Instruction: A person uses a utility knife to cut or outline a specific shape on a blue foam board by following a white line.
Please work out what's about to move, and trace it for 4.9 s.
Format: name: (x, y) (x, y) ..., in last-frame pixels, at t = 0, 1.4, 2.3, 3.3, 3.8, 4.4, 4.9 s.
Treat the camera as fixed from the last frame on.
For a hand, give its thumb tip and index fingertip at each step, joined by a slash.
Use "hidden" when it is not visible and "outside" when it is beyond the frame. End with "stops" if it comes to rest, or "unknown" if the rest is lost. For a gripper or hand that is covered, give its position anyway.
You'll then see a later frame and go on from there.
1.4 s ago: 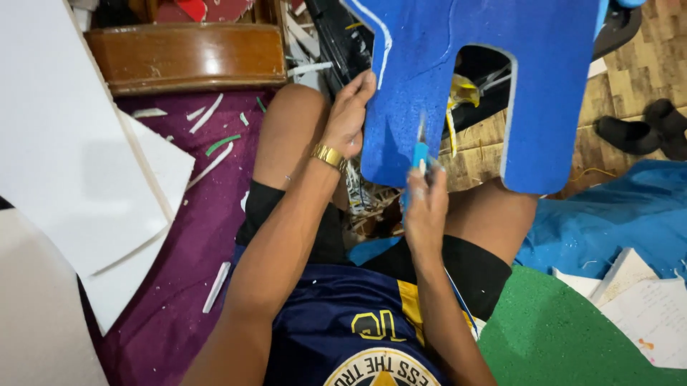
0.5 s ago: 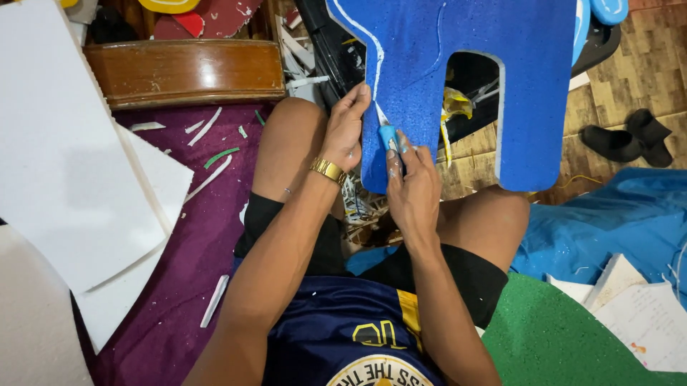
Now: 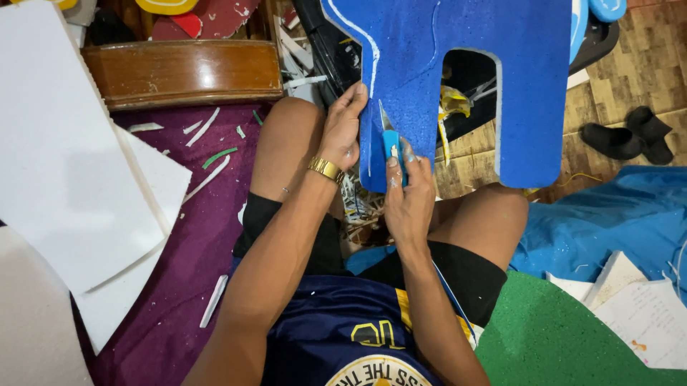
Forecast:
blue foam character cutout: (468, 30) (510, 27) (594, 37) (542, 52) (525, 50) (530, 53) (533, 52)
light blue utility knife: (391, 145) (524, 178) (603, 221) (447, 179) (336, 131) (328, 128) (325, 127)
left hand: (361, 84)/(368, 79) (368, 91)/(379, 84) outside (317, 54)/(347, 46) (308, 47)/(338, 57) (315, 57)/(342, 52) (315, 55)/(343, 51)
right hand: (392, 160)/(401, 139) (494, 170)/(505, 161) (588, 206)/(580, 201) (461, 163)/(451, 156) (327, 137)/(352, 107) (319, 134)/(341, 110) (314, 132)/(338, 105)

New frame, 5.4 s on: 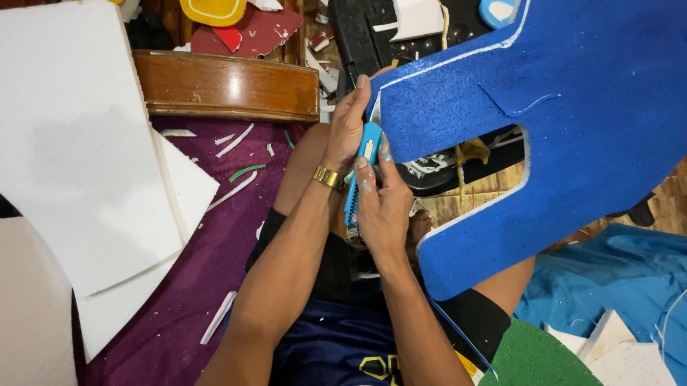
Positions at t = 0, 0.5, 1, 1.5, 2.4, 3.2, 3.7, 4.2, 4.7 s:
light blue utility knife: (367, 152) (372, 151) (379, 148) (384, 148) (395, 146) (399, 144) (402, 148) (405, 151) (409, 155)
left hand: (363, 79)/(388, 82) (363, 76)/(389, 80) (360, 78)/(391, 68) stops
right hand: (361, 159)/(379, 135) (365, 159)/(384, 136) (372, 165)/(384, 139) (384, 164)/(390, 135) (397, 161)/(404, 136) (402, 160)/(406, 131) (405, 164)/(407, 137) (408, 166)/(410, 139) (413, 170)/(415, 144)

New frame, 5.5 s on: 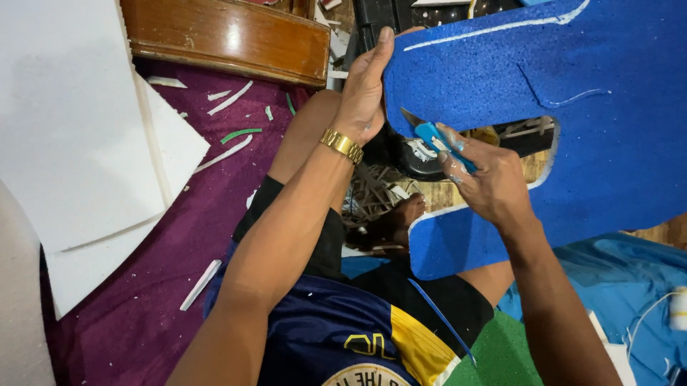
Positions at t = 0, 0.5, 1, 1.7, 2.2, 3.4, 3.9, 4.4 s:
blue foam character cutout: (601, 107) (598, 105) (597, 104) (575, 73) (573, 63) (612, 104) (618, 77) outside
light blue utility knife: (437, 142) (442, 140) (449, 136) (462, 129) (470, 127) (422, 76) (619, 151) (594, 223)
left hand: (384, 38)/(419, 35) (382, 39)/(419, 36) (382, 38)/(418, 36) (381, 37)/(421, 36) (381, 37)/(417, 46) (382, 39)/(401, 42) (374, 40)/(403, 40) (372, 60)/(398, 34)
right hand: (442, 160)/(443, 131) (450, 159)/(448, 129) (464, 157)/(457, 126) (489, 148)/(472, 119) (499, 145)/(479, 114) (387, 106)/(417, 102) (548, 174)/(558, 162) (588, 210)/(579, 204)

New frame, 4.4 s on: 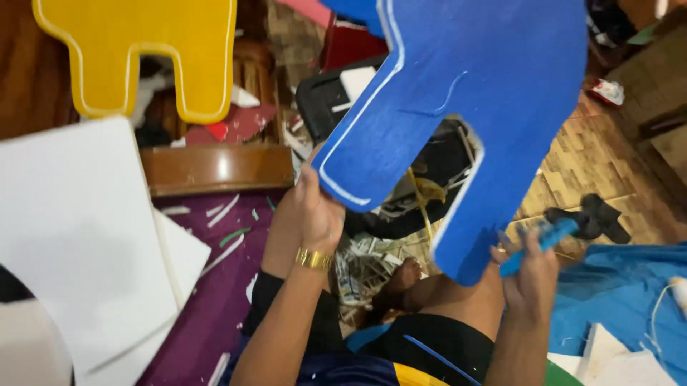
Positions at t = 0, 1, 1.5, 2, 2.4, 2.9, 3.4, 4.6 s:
blue foam character cutout: (478, 75) (553, 86) (447, 102) (370, 114) (397, 112) (360, 103) (345, 108) (348, 111)
light blue utility knife: (545, 241) outside (616, 179) (555, 163) (544, 160) (462, 225) (395, 201) (390, 196)
left hand: (304, 169)/(323, 145) (489, 187)/(481, 129) (388, 199)/(372, 191) (291, 209)/(313, 188) (349, 186)/(348, 179) (343, 188)/(333, 180) (347, 188)/(335, 179) (350, 188)/(338, 180)
right hand: (534, 232)/(529, 228) (669, 189)/(683, 178) unknown

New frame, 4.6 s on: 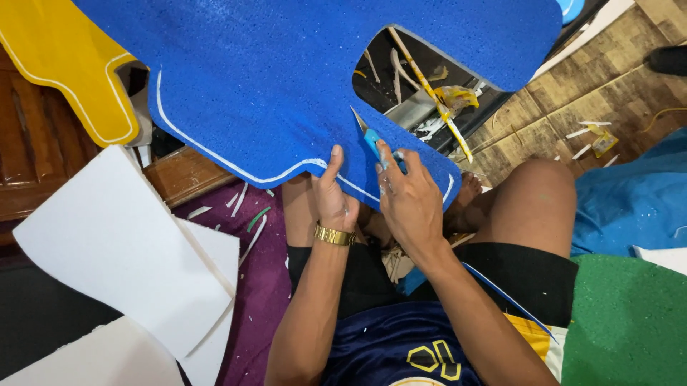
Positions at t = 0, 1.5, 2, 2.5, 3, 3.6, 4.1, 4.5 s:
blue foam character cutout: (301, 56) (295, 65) stops
light blue utility knife: (376, 144) (379, 140) (381, 143) (384, 144) (388, 147) (392, 149) (395, 152) (400, 155)
left hand: (339, 145)/(328, 138) (338, 146)/(327, 142) (336, 143)/(325, 142) (336, 142)/(321, 147) (335, 141)/(315, 154) (333, 143)/(321, 140) stops
right hand: (379, 165)/(377, 144) (387, 160)/(383, 138) (387, 164)/(385, 142) (389, 166)/(389, 143) (394, 167)/(395, 144) (395, 169)/(397, 145) (401, 176)/(402, 150) (406, 180)/(406, 152)

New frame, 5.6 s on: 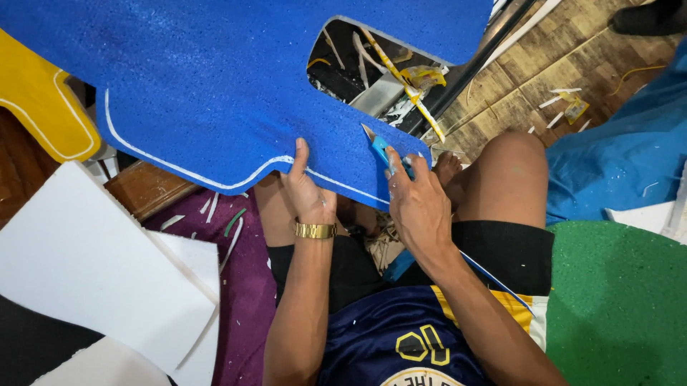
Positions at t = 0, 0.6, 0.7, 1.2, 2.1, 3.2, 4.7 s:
blue foam character cutout: (245, 59) (245, 58) (245, 56) (242, 58) (240, 59) (236, 57) (256, 17)
light blue utility knife: (383, 150) (391, 154) (391, 154) (396, 158) (409, 167) (419, 176) (432, 138)
left hand: (300, 135)/(290, 132) (300, 135)/(287, 132) (297, 136)/(285, 135) (296, 137)/(282, 136) (292, 140)/(280, 138) (291, 142)/(278, 138) (309, 138)/(306, 133)
right hand: (389, 173)/(387, 148) (399, 179)/(395, 150) (399, 180)/(396, 151) (403, 183)/(401, 162) (415, 194)/(415, 168) (423, 203)/(423, 181) (410, 168)/(438, 160)

